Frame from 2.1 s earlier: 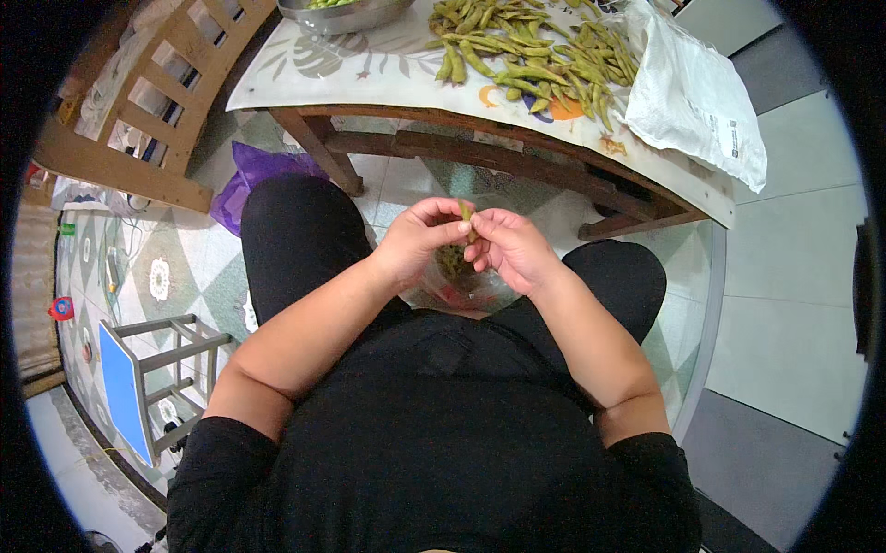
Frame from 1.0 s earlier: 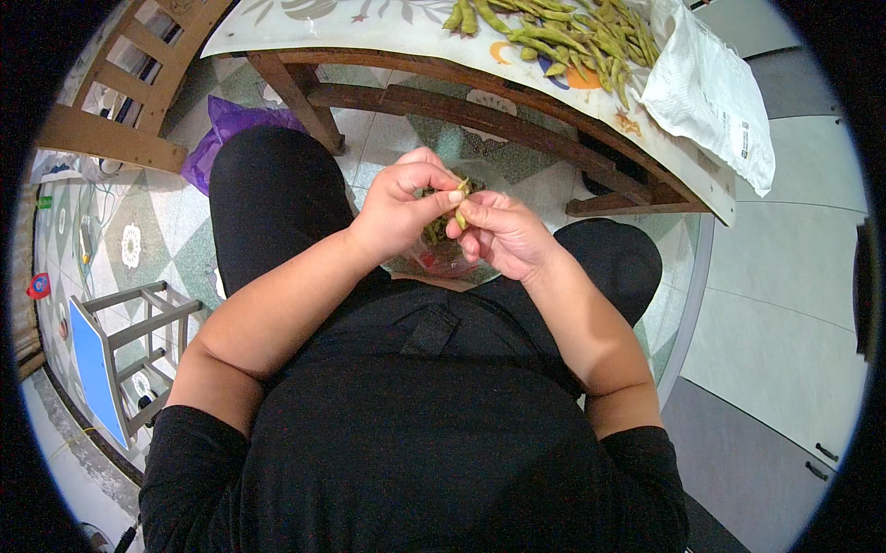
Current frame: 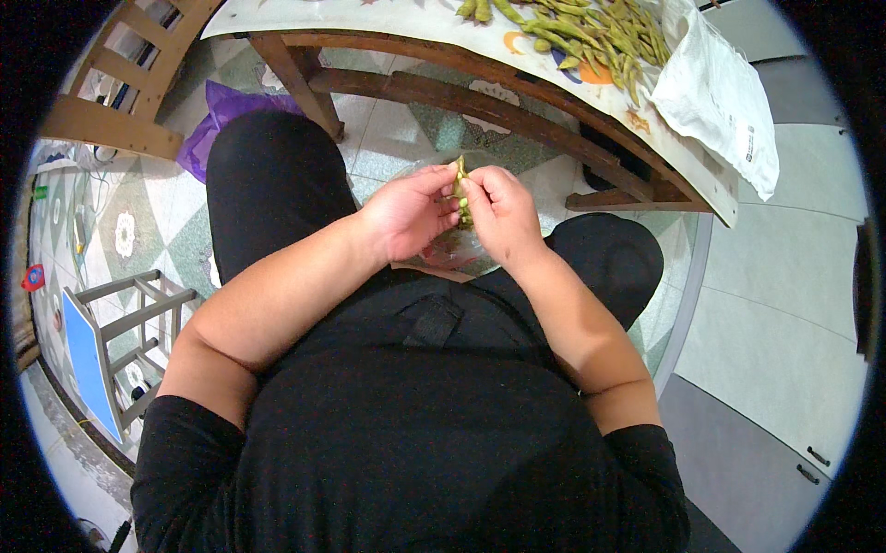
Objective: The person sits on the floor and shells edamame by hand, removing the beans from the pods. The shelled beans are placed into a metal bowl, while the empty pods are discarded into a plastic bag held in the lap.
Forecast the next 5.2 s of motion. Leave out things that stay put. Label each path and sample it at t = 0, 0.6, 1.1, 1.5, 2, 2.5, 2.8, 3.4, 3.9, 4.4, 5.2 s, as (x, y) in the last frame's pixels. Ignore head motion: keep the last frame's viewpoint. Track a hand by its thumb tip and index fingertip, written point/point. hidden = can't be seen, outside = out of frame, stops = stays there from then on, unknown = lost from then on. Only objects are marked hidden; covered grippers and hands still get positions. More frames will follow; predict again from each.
green edamame pod: (461, 180) (457, 172) (454, 151) (444, 150) (403, 146) hidden hidden hidden hidden hidden hidden
left hand: (452, 166)/(466, 174) (447, 169)/(463, 173) (450, 147)/(462, 143) (440, 153)/(447, 149) (401, 140)/(414, 140) (373, 132)/(388, 135) (388, 141)/(403, 144) (410, 147)/(424, 148) (419, 158)/(433, 160) (444, 167)/(451, 159) (453, 177)/(468, 196)
right hand: (467, 185)/(469, 185) (463, 179)/(461, 183) (460, 164)/(470, 157) (449, 163)/(456, 160) (445, 211)/(449, 213) (436, 213)/(428, 206) (437, 193)/(442, 195) (433, 189)/(439, 190) (438, 193)/(444, 191) (440, 187)/(442, 184) (574, 42)/(582, 37)

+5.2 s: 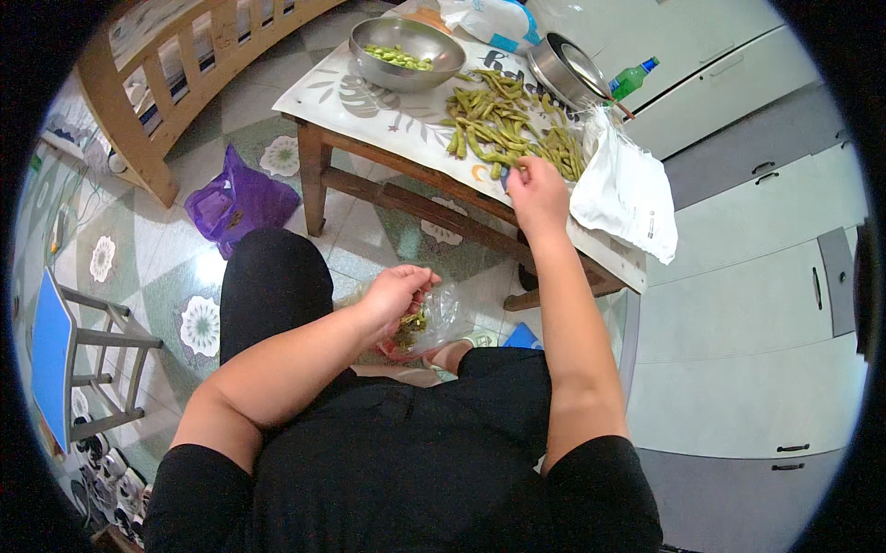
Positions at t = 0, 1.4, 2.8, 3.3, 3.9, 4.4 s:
green edamame pod: (515, 166) (470, 278) (461, 276) (458, 277) stops
left hand: (428, 265)/(437, 281) (472, 275)/(476, 267) (456, 265)/(456, 263) (453, 269)/(453, 265) (450, 275)/(448, 274) (448, 264)/(451, 265)
right hand: (516, 172)/(522, 168) (473, 282)/(463, 282) (462, 279)/(458, 281) (457, 282)/(456, 284) (451, 289)/(452, 292) (458, 282)/(448, 288)

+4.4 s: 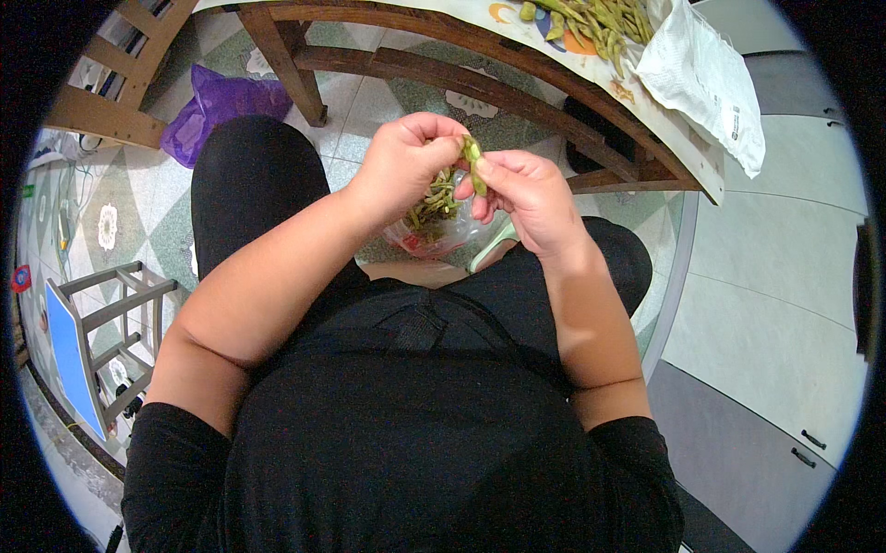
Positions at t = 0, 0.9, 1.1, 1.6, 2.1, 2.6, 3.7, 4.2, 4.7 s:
green edamame pod: (473, 165) (460, 158) (465, 147) (459, 134) (476, 140) (480, 146) (463, 143) (464, 141) (471, 137)
right hand: (478, 167)/(464, 175) (471, 164)/(472, 163) (479, 154)/(483, 159) (480, 152)/(470, 154) (480, 166)/(469, 171) (487, 162)/(475, 173) (467, 158)/(472, 161) stops

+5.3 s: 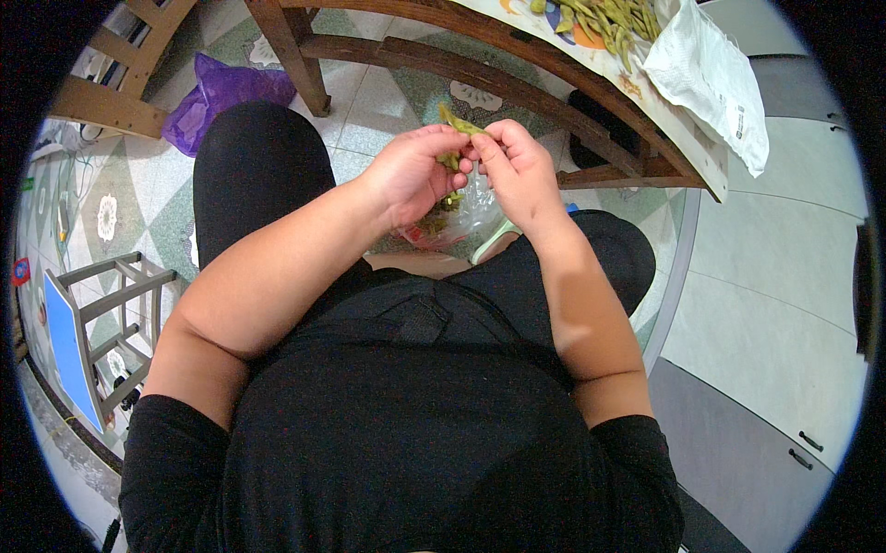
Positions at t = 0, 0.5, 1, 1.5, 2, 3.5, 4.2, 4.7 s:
green edamame pod: (461, 124) (470, 122) (479, 121) hidden hidden hidden hidden hidden
short edamame pod: (566, 21) (566, 21) (566, 21) (566, 21) (565, 26) (479, 167) (471, 140) (481, 137)
handful of shelled beans: (448, 159) (456, 161) (448, 157) (414, 136) hidden hidden hidden hidden
left hand: (466, 135)/(471, 138) (466, 130)/(473, 135) (459, 133)/(471, 138) (413, 102)/(419, 119) (443, 126)/(457, 126) (471, 151)/(474, 150) (463, 126)/(483, 130) (462, 127)/(479, 130)
right hand: (475, 139)/(476, 147) (487, 136)/(482, 148) (486, 138)/(489, 150) (495, 138)/(496, 149) (585, 34)/(574, 17) (487, 152)/(472, 165) (481, 133)/(476, 141) (491, 131)/(485, 136)

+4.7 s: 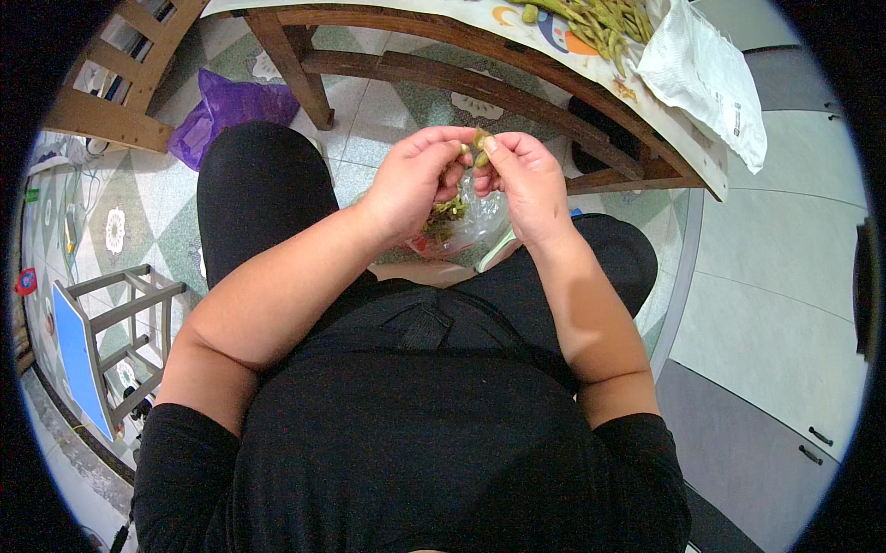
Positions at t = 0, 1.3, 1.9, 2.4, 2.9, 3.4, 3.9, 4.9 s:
short edamame pod: (480, 148) (477, 142) (470, 143) (469, 145) (472, 147) (492, 134) hidden hidden
left hand: (462, 139)/(479, 142) (468, 150)/(471, 152) (462, 148)/(460, 151) (467, 155)/(467, 157) (461, 154)/(472, 154) (441, 126)/(473, 143) (472, 188)/(457, 183) (463, 153)/(469, 153)
right hand: (490, 142)/(485, 147) (478, 163)/(482, 178) (469, 170)/(478, 174) (476, 170)/(487, 174) (478, 171)/(490, 173) (492, 160)/(504, 171) (486, 155)/(475, 171) (566, 4)/outside

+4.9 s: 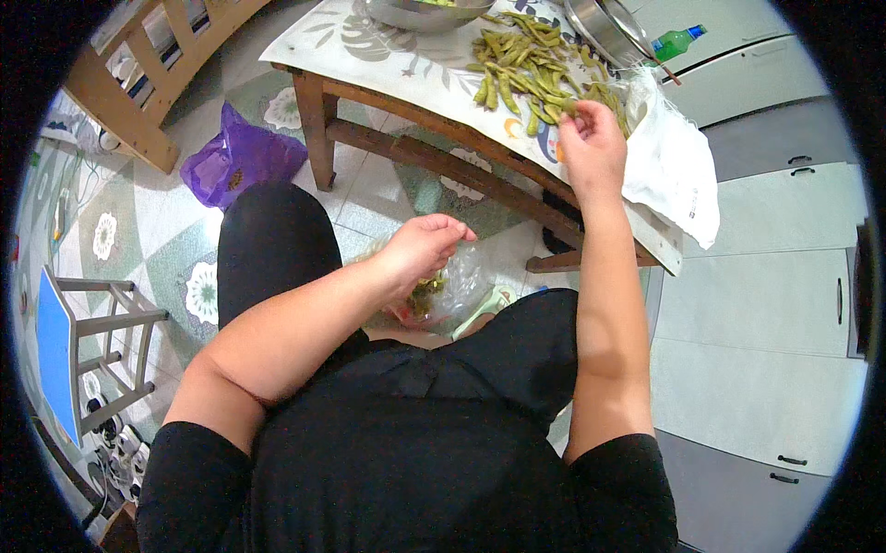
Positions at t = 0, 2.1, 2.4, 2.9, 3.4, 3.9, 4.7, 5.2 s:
long edamame pod: (565, 106) (471, 256) (470, 250) (472, 261) (477, 239) (470, 249) (465, 232) (467, 231)
left hand: (463, 240)/(468, 240) (470, 236)/(473, 231) (467, 228)/(469, 222) (473, 236)/(476, 228) (472, 227)/(474, 222) (470, 236)/(465, 236) (462, 229)/(461, 230) (459, 223)/(462, 227)
right hand: (563, 119)/(570, 113) (481, 244)/(468, 251) (475, 241)/(465, 244) (479, 246)/(466, 249) (477, 247)/(471, 237) (470, 255)/(464, 255) (475, 240)/(477, 238) (473, 239)/(472, 239)

